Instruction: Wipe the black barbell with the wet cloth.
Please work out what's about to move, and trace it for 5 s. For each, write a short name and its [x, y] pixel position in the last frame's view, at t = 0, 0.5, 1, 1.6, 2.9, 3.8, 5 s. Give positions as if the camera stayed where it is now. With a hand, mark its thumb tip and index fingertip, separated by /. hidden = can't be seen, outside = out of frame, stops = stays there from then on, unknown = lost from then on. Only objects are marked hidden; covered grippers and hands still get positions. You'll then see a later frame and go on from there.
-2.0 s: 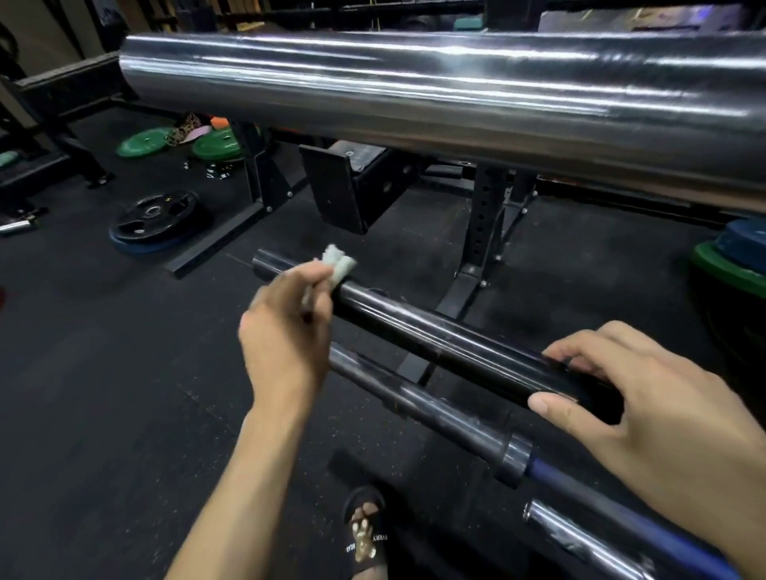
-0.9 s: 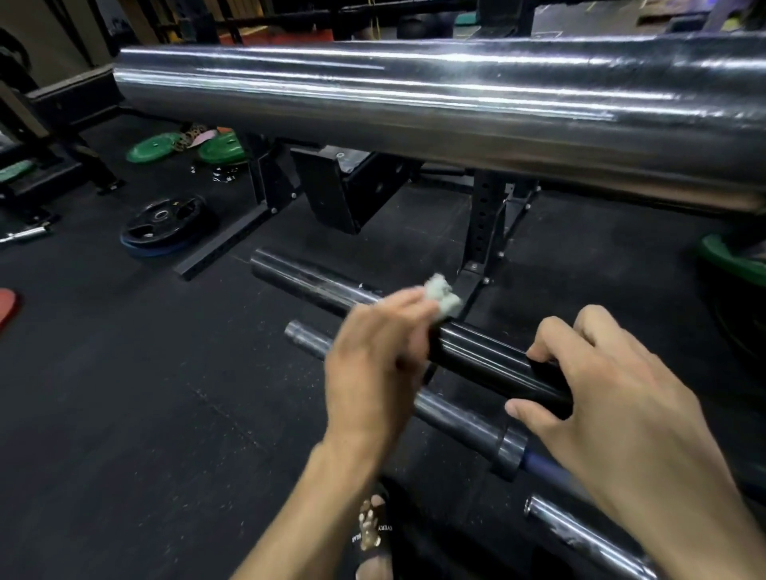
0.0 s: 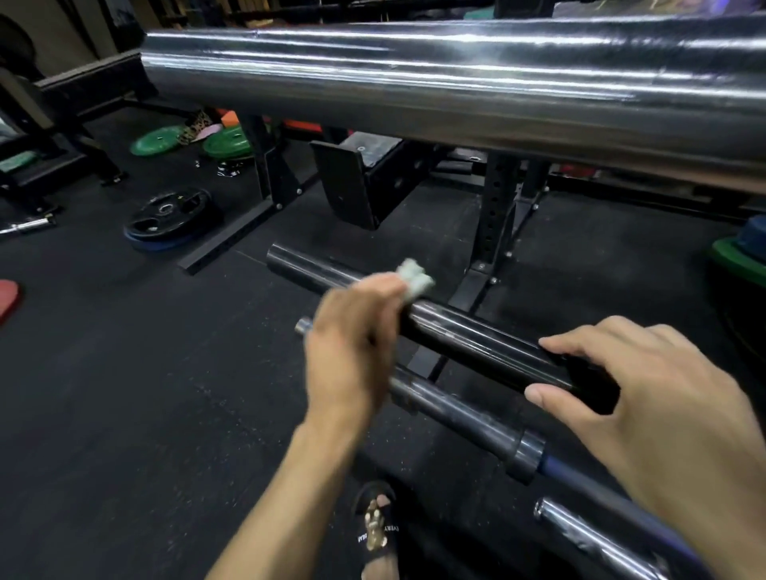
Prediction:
pale green wet cloth: [410, 282] [360, 262] [363, 266] [473, 314] [372, 261] [405, 275] [384, 268]
left hand: [392, 304]/[400, 286] [349, 277]/[353, 260] [354, 285]/[360, 265] [448, 334]/[467, 321] [352, 261]/[368, 255] [390, 277]/[406, 271] [369, 265]/[381, 261]
right hand: [529, 401]/[542, 360] [526, 409]/[545, 365] [526, 416]/[545, 371] [529, 403]/[542, 372] [537, 417]/[525, 366] [516, 405]/[514, 354] [510, 389]/[506, 347]

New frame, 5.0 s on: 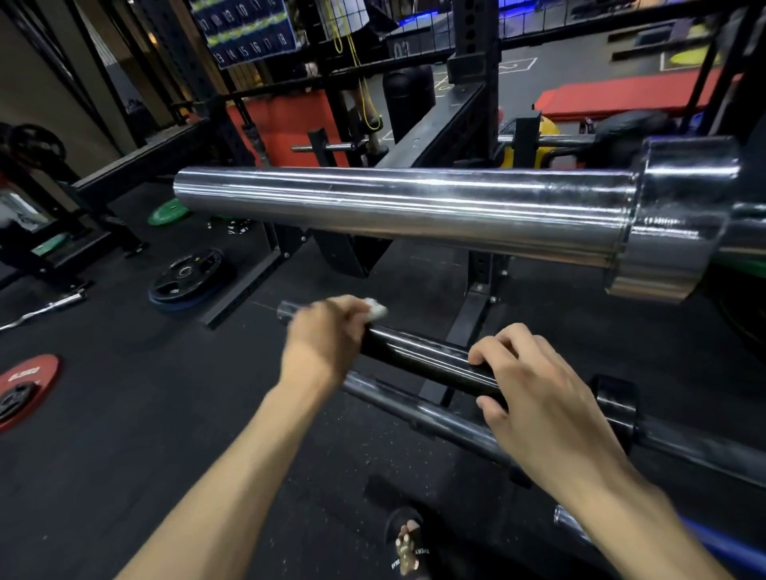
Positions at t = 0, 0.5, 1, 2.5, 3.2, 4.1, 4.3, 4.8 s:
pale green wet cloth: [372, 311] [355, 313] [396, 415] [418, 391] [473, 326] [368, 312] [470, 351] [420, 336]
left hand: [359, 311]/[370, 306] [338, 317]/[348, 317] [398, 401]/[408, 394] [409, 398]/[426, 410] [504, 378]/[489, 336] [351, 312]/[358, 303] [453, 352]/[459, 323] [405, 340]/[417, 317]
right hand: [479, 399]/[469, 365] [499, 419]/[487, 370] [491, 396]/[488, 358] [488, 376]/[492, 360] [530, 396]/[529, 370] [523, 400]/[530, 374] [516, 411]/[522, 378] [513, 411]/[520, 377]

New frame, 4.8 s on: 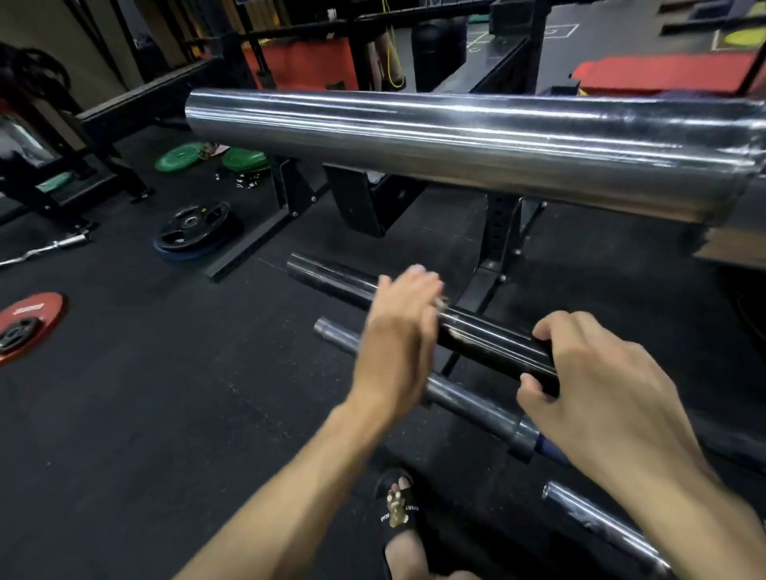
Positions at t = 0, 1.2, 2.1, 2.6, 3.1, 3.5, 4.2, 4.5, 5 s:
pale green wet cloth: [438, 300] [355, 275] [344, 260] [300, 254] [317, 254] [299, 238] [368, 265] [353, 258] [372, 269]
left hand: [423, 302]/[436, 280] [331, 268]/[349, 256] [334, 284]/[349, 260] [277, 277]/[299, 244] [294, 273]/[311, 238] [274, 275]/[310, 246] [332, 301]/[380, 272] [341, 293]/[377, 267] [350, 311]/[381, 283]
right hand: [531, 386]/[543, 351] [472, 376]/[494, 332] [428, 322]/[456, 303] [437, 332]/[467, 315] [432, 324]/[469, 313] [434, 342]/[466, 312] [440, 357]/[464, 319] [442, 360]/[460, 320] [445, 364]/[458, 324]

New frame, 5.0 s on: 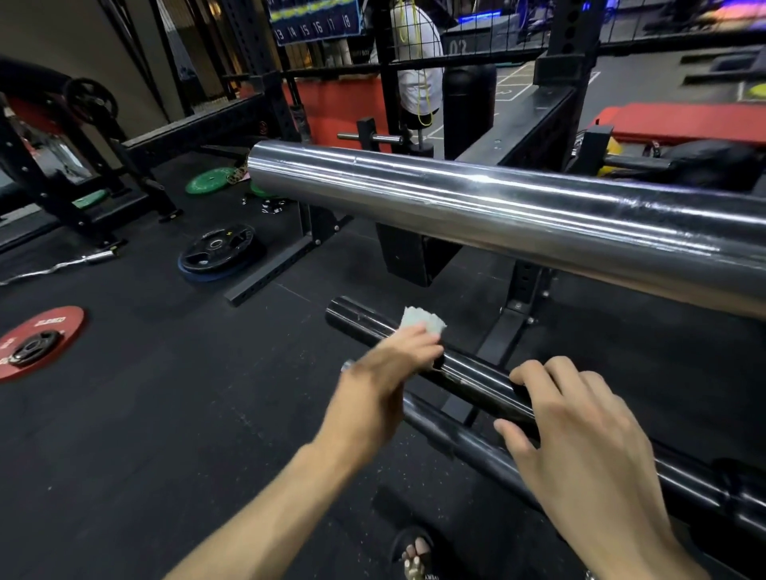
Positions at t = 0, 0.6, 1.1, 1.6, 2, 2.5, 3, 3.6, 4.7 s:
pale green wet cloth: [421, 324] [375, 302] [344, 297] [355, 291] [395, 310] [401, 307] [412, 312] [357, 295] [380, 297]
left hand: [395, 368]/[431, 341] [355, 327]/[386, 299] [330, 302]/[352, 279] [337, 310]/[367, 298] [376, 331]/[408, 316] [384, 332]/[415, 320] [394, 342]/[425, 333] [341, 302]/[369, 292] [358, 327]/[397, 305]
right hand: [503, 439]/[521, 395] [514, 444]/[523, 406] [517, 449]/[517, 401] [504, 441]/[513, 379] [508, 431]/[518, 396] [506, 435]/[519, 376] [508, 438]/[515, 384] [504, 433]/[533, 391] [500, 431]/[524, 396]

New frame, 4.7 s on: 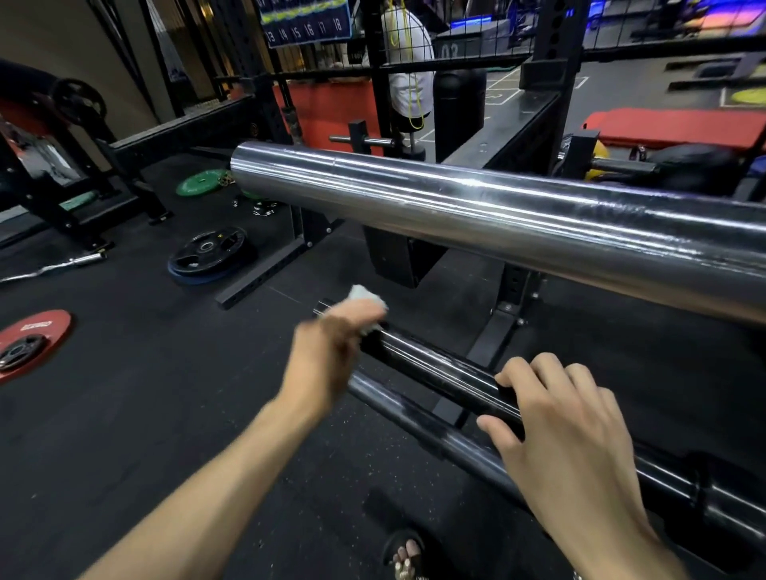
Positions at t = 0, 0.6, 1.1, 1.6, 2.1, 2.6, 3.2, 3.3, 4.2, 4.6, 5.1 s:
pale green wet cloth: [366, 300] [385, 320] [365, 302] [372, 302] [391, 312] [344, 300] [326, 301] [325, 303] [395, 322] [353, 295] [470, 353]
left hand: [345, 330]/[383, 308] [372, 364]/[397, 337] [340, 339]/[384, 315] [355, 335]/[389, 310] [366, 344]/[399, 322] [324, 318]/[361, 297] [312, 296]/[332, 285] [307, 299]/[329, 290] [378, 352]/[424, 337] [362, 331]/[398, 309] [466, 363]/[498, 334]
right hand: [484, 431]/[507, 397] [483, 435]/[503, 393] [488, 441]/[515, 390] [479, 422]/[501, 377] [497, 425]/[532, 372] [530, 411]/[556, 340] [532, 465]/[550, 405] [542, 493]/[561, 429] [535, 481]/[554, 422] [533, 458]/[556, 419] [594, 478]/[606, 424]

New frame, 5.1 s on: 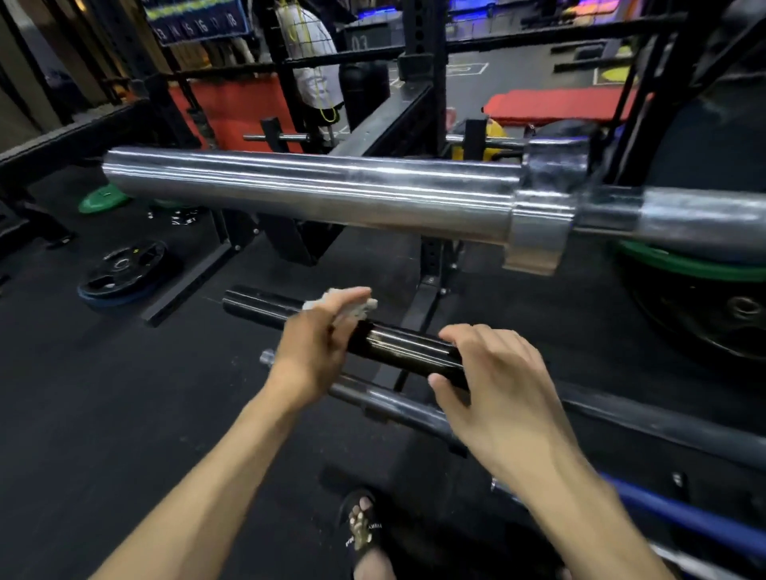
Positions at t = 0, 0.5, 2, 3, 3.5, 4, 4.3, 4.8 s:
pale green wet cloth: [348, 307] [507, 362] [684, 559] outside outside outside [686, 437] [636, 419]
left hand: [347, 316]/[368, 288] [469, 385]/[519, 354] [625, 482]/[656, 499] outside/[662, 511] [700, 564]/[715, 565] [612, 434]/[616, 432] [589, 410]/[615, 429] [592, 403]/[624, 423]
right hand: [433, 376]/[442, 337] [567, 471]/[556, 439] outside outside/[740, 574] outside/[719, 544] [757, 393]/outside [664, 430]/[672, 409] [649, 397]/[642, 411]

